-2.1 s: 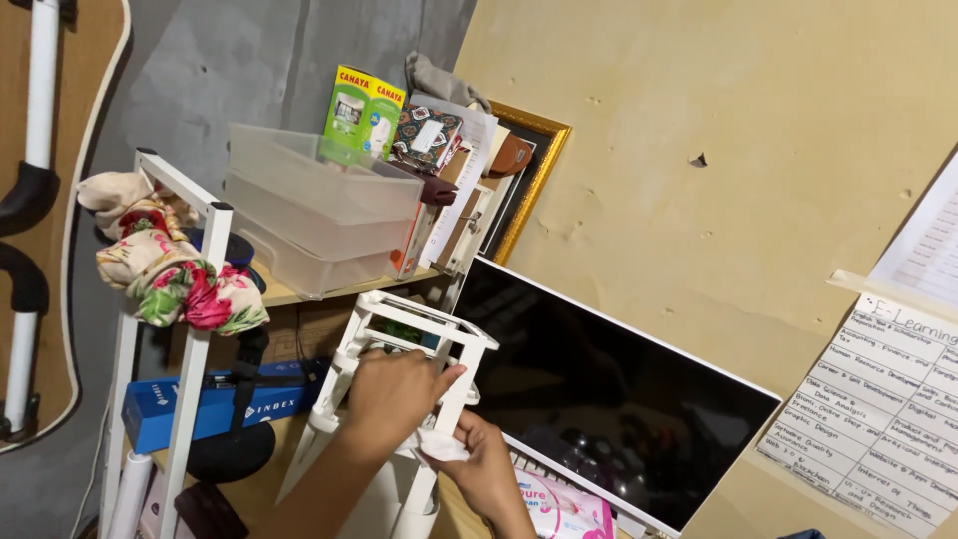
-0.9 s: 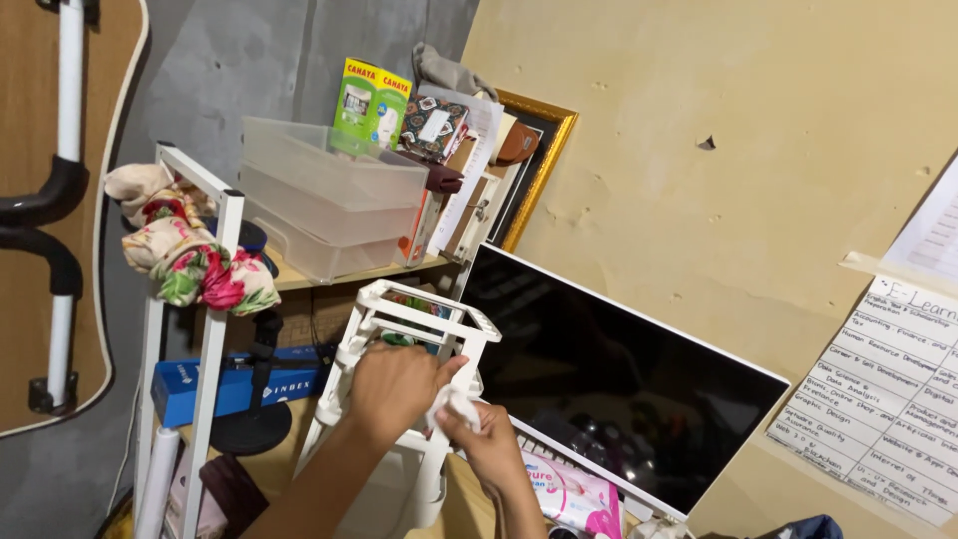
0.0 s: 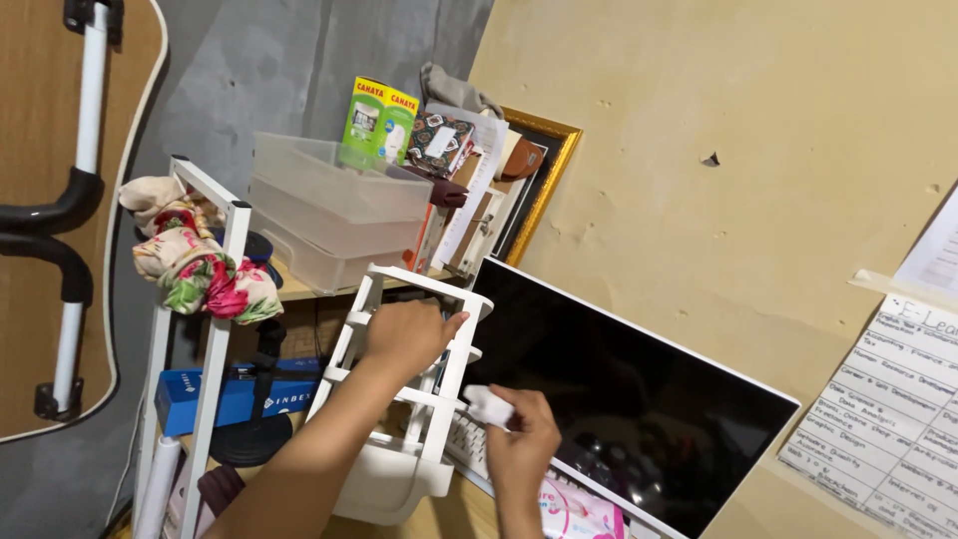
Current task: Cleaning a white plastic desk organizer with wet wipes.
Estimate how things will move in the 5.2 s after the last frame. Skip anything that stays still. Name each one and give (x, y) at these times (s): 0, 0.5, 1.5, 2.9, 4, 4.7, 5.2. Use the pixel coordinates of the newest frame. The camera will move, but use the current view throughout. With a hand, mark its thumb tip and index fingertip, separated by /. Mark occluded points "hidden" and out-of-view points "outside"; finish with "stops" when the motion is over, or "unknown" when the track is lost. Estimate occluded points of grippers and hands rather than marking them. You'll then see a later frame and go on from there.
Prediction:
white plastic organizer frame: (398, 392) (392, 393) (392, 398) (394, 400) (430, 424) (430, 434) (415, 429)
crumpled white wet wipe: (486, 406) (451, 399) (452, 415) (415, 476) (462, 421) (434, 417) (460, 419)
left hand: (466, 317)/(424, 340) (469, 317)/(425, 342) (471, 320)/(428, 344) (471, 321)/(429, 346) (467, 468)/(446, 459) (398, 357)/(412, 375) (401, 356)/(394, 386)
right hand: (496, 410)/(497, 388) (441, 418)/(444, 405) (440, 429)/(442, 419) (406, 501)/(410, 490) (472, 431)/(479, 420) (425, 433)/(456, 419) (449, 435)/(465, 416)

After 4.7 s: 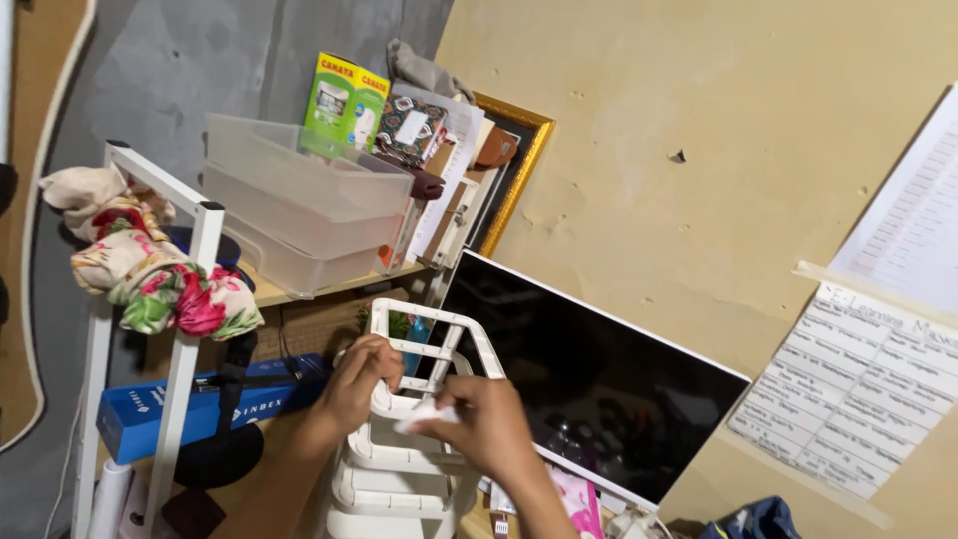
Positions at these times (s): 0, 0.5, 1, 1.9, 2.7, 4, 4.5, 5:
white plastic organizer frame: (416, 431) (402, 428) (406, 428) (407, 427) (409, 421) (415, 416) (416, 408) (411, 400)
crumpled white wet wipe: (424, 416) (448, 414) (448, 450) (382, 450) (478, 436) (383, 496) (397, 477) (351, 504)
left hand: (378, 354)/(391, 370) (383, 354)/(374, 385) (397, 359)/(380, 389) (417, 373)/(384, 394) (423, 376)/(400, 397) (428, 374)/(403, 396) (432, 377)/(417, 393) (433, 380)/(419, 396)
right hand: (415, 434)/(446, 415) (438, 432)/(452, 410) (465, 463)/(460, 438) (401, 469)/(402, 462) (487, 444)/(483, 428) (399, 519)/(395, 502) (406, 487)/(400, 482) (332, 532)/(372, 474)

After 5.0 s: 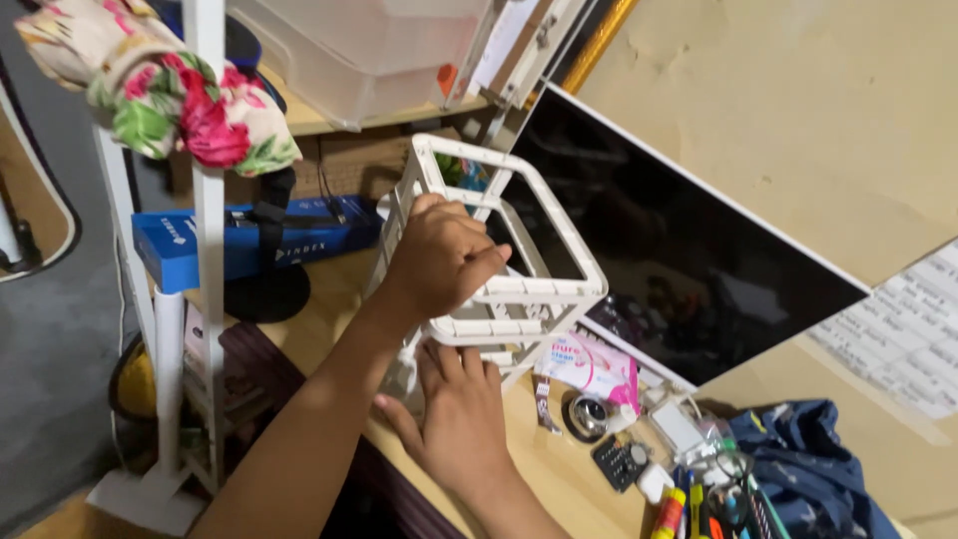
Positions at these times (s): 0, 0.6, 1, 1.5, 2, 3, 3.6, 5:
white plastic organizer frame: (476, 277) (491, 285) (498, 285) (496, 282) (493, 283) (493, 287) (481, 286) (481, 288)
crumpled white wet wipe: (401, 374) (422, 358) (428, 369) (462, 362) (492, 361) (533, 371) (429, 393) hidden
left hand: (505, 257)/(485, 273) (514, 260)/(482, 276) (506, 256)/(477, 271) (506, 256)/(478, 269) (513, 257)/(480, 274) (504, 258)/(478, 274) (503, 257)/(478, 275) (495, 265)/(465, 281)
right hand: (382, 400)/(424, 346) (401, 395)/(430, 345) (429, 387)/(437, 370) (480, 388)/(468, 367) (491, 375)/(502, 361) (551, 376)/(541, 381) (428, 408)/(444, 376) (393, 339)/(394, 316)

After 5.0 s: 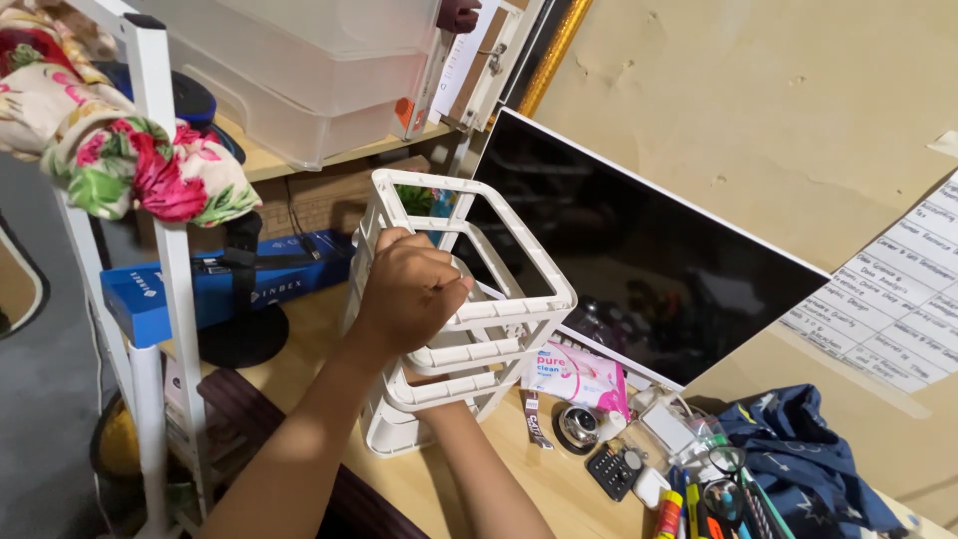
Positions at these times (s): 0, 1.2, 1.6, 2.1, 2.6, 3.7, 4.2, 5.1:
white plastic organizer frame: (454, 311) (457, 316) (457, 320) (458, 324) (457, 332) (447, 359) (441, 335) (448, 343)
crumpled white wet wipe: hidden hidden hidden (389, 443) hidden (569, 375) (574, 357) (495, 389)
left hand: (465, 287)/(437, 306) (465, 292)/(447, 305) (465, 290)/(449, 305) (471, 293)/(453, 307) (465, 296)/(447, 311) (399, 262)/(398, 275) (327, 161)/(366, 202) (521, 299)/(474, 331)
right hand: (376, 369)/(375, 346) (391, 327)/(415, 294) (406, 382)/(421, 332) (400, 436)/(393, 403) (389, 378)/(391, 351) (592, 370)/(593, 363) (586, 359)/(595, 344) (499, 388)/(498, 397)

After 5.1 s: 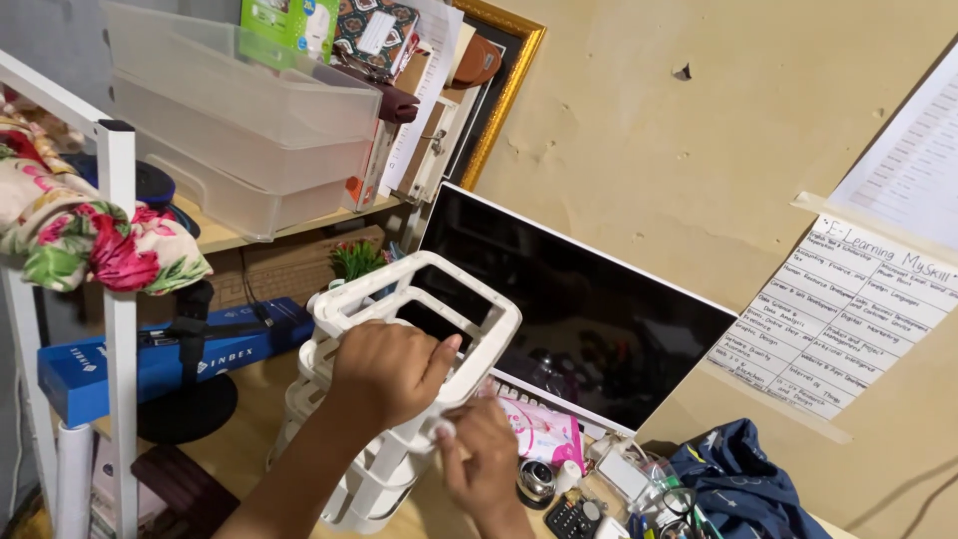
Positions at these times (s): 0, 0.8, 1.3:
crumpled white wet wipe: (442, 428) (479, 411) (380, 459)
left hand: (457, 339)/(417, 372) (308, 370)/(311, 373) (320, 421)/(316, 423)
right hand: (444, 427)/(444, 436) (486, 400)/(475, 406) (382, 467)/(377, 453)

